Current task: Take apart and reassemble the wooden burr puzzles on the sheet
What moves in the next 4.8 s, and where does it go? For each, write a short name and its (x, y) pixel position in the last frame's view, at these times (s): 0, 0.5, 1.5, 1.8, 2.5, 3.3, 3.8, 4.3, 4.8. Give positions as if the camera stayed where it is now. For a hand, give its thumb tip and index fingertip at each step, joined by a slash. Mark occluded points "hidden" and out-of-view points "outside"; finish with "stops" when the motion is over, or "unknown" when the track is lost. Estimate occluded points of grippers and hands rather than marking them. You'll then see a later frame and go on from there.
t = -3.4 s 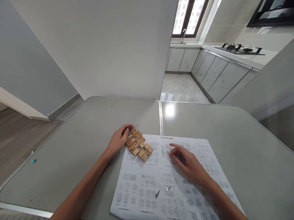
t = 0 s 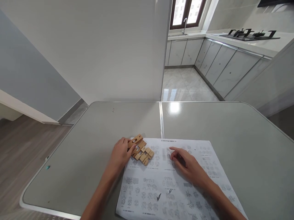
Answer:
pale notched wooden block: (140, 153) (140, 153) (140, 153) (140, 153) (140, 153) hidden hidden (157, 160) (164, 159)
pale notched wooden block: (145, 154) (145, 154) (145, 154) (145, 154) (145, 154) (155, 157) (167, 161) (170, 162) (170, 162)
pale notched wooden block with dark marking: (149, 158) (149, 158) (149, 158) (149, 158) (149, 158) (158, 161) (170, 162) (176, 156) (178, 156)
left hand: (135, 144)/(133, 144) (132, 142)/(127, 149) (138, 148)/(133, 153) (140, 149)/(135, 150) (137, 150)/(135, 150) (154, 166)/(156, 155) (169, 177)/(167, 152) (162, 169)/(160, 151) (169, 169)/(166, 149)
right hand: (175, 158)/(169, 151) (175, 158)/(169, 150) (175, 158)/(169, 150) (175, 158)/(169, 150) (176, 158)/(169, 151) (176, 158)/(169, 150) (173, 160)/(168, 152) (178, 151)/(172, 146) (179, 152)/(172, 149)

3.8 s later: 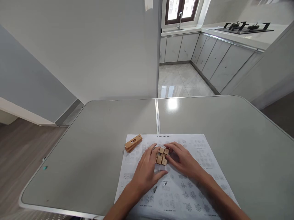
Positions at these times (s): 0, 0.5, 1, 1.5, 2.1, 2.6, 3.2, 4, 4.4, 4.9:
pale notched wooden block: hidden (152, 156) (158, 154) (163, 149) (164, 155) (157, 147) (154, 148) (161, 151) (163, 156) (161, 157)
pale notched wooden block with dark marking: (165, 157) (170, 151) (172, 151) (168, 160) (172, 144) (176, 140) (165, 146) (161, 155) (161, 158) (160, 159)
left hand: (165, 171)/(162, 147) (157, 164)/(155, 146) (164, 164)/(160, 145) (166, 155)/(167, 142) (168, 160)/(165, 149) (158, 150)/(161, 145) (155, 149)/(157, 146) (165, 162)/(160, 145) (164, 161)/(163, 154) (166, 163)/(163, 152)
right hand: (168, 155)/(163, 147) (172, 146)/(166, 141) (173, 147)/(166, 145) (170, 156)/(163, 151) (170, 153)/(167, 149) (175, 145)/(171, 141) (170, 152)/(166, 148) (169, 153)/(165, 152) (169, 150)/(167, 156) (165, 157)/(167, 161)

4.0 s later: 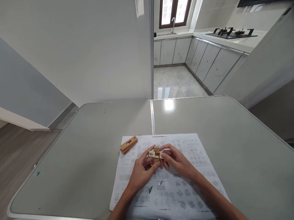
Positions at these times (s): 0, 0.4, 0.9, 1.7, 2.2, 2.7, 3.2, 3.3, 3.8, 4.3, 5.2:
pale notched wooden block: (157, 152) (158, 156) (156, 157) (157, 164) (157, 164) (157, 164) (148, 157) (145, 155) (151, 159) (156, 162) (157, 165)
pale notched wooden block: (155, 156) (155, 156) (155, 156) (155, 156) (155, 156) (155, 156) (155, 156) (155, 158) (160, 159) (160, 161) (154, 166)
pale notched wooden block with dark marking: (156, 155) (156, 158) (155, 159) (155, 163) (154, 164) (155, 164) (146, 154) (143, 152) (150, 155) (153, 159) (156, 160)
left hand: (160, 162)/(155, 146) (159, 162)/(158, 154) (161, 163)/(158, 153) (165, 179)/(161, 157) (165, 178)/(161, 157) (166, 178)/(162, 158) (156, 162)/(148, 148) (153, 158)/(146, 147) (160, 167)/(151, 148) (164, 172)/(157, 152) (165, 176)/(159, 154)
right hand: (163, 153)/(160, 153) (163, 150)/(162, 156) (160, 158)/(162, 161) (159, 159)/(161, 162) (159, 160)/(160, 163) (160, 159)/(162, 164) (162, 155)/(162, 147) (159, 161)/(158, 148) (161, 163)/(157, 151) (162, 163)/(160, 154) (161, 161)/(159, 159)

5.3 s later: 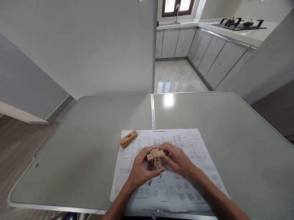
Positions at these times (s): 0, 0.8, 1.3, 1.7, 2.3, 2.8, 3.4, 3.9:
slotted brown wooden slat: (129, 137) (129, 137) (129, 137) (129, 137) (128, 137) (133, 138) (154, 149) (153, 151)
notched brown wooden slat: (129, 140) (129, 140) (129, 140) (129, 140) (129, 141) (134, 141) (154, 152) (153, 154)
brown wooden slat with side cutout: (130, 142) (130, 142) (130, 142) (130, 142) (129, 142) (134, 142) (154, 154) (153, 155)
pale notched wooden block: (157, 159) (176, 130) (188, 129) (192, 129) stops
pale notched wooden block: (153, 161) (175, 128) (188, 128) (192, 128) stops
pale notched wooden block with dark marking: (155, 155) (177, 130) (189, 128) (193, 129) stops
left hand: (165, 170)/(159, 149) (160, 161)/(155, 145) (159, 159)/(156, 148) (158, 159)/(158, 153) (130, 143)/(123, 132) (134, 142)/(132, 134) (154, 158)/(153, 147) (150, 157)/(147, 146)
right hand: (160, 155)/(159, 156) (176, 133)/(174, 138) (188, 128)/(184, 131) (174, 133)/(173, 139) (166, 139)/(167, 145) (165, 141)/(166, 146) (161, 149)/(157, 141) (159, 153)/(156, 147)

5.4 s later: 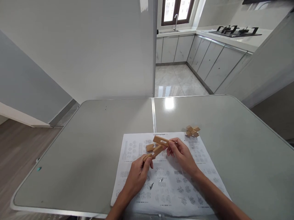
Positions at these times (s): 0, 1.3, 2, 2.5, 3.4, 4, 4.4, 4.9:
slotted brown wooden slat: (162, 142) (157, 147) (157, 147) (157, 147) (150, 147) (157, 156) stops
notched brown wooden slat: (155, 153) (155, 149) (155, 150) (155, 150) (149, 148) (153, 156) stops
brown wooden slat with side cutout: (153, 147) hidden hidden hidden (162, 148) (169, 140) stops
left hand: (151, 157)/(154, 166) (155, 150)/(159, 156) (157, 154)/(158, 151) (156, 154)/(158, 152) (148, 151)/(149, 156) (152, 154)/(154, 157) stops
right hand: (171, 141)/(168, 145) (163, 154)/(161, 152) (164, 152)/(160, 150) (163, 153)/(160, 150) (162, 150)/(158, 148) (175, 137)/(173, 143) (174, 139)/(171, 144) (175, 140)/(169, 143)

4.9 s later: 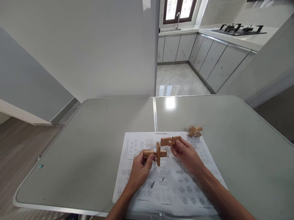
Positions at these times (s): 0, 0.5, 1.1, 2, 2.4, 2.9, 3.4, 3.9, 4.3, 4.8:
slotted brown wooden slat: (158, 154) (157, 154) (161, 159) (161, 173) (160, 173) (160, 173) (160, 174) (159, 170) (159, 171) (162, 164)
notched brown wooden slat: (155, 155) (154, 154) (157, 159) (156, 164) (156, 164) (155, 163) (156, 163) (157, 160) (157, 160) (157, 156)
brown wooden slat with side cutout: (170, 141) (171, 140) (169, 145) (170, 165) (169, 165) (168, 165) (169, 167) (164, 164) (165, 163) (168, 160)
left hand: (153, 153)/(156, 156) (152, 153)/(155, 156) (156, 158)/(158, 162) (160, 164)/(158, 171) (160, 165)/(158, 171) (159, 163)/(158, 169) (160, 164)/(158, 170) (159, 159)/(160, 160) (156, 156)/(162, 155) (154, 154)/(160, 151)
right hand: (176, 139)/(170, 143) (180, 139)/(174, 141) (175, 142)/(171, 142) (171, 152)/(167, 157) (171, 153)/(168, 156) (169, 153)/(167, 156) (167, 154)/(164, 156) (165, 151)/(161, 155) (164, 152)/(161, 154) (166, 148)/(163, 150)

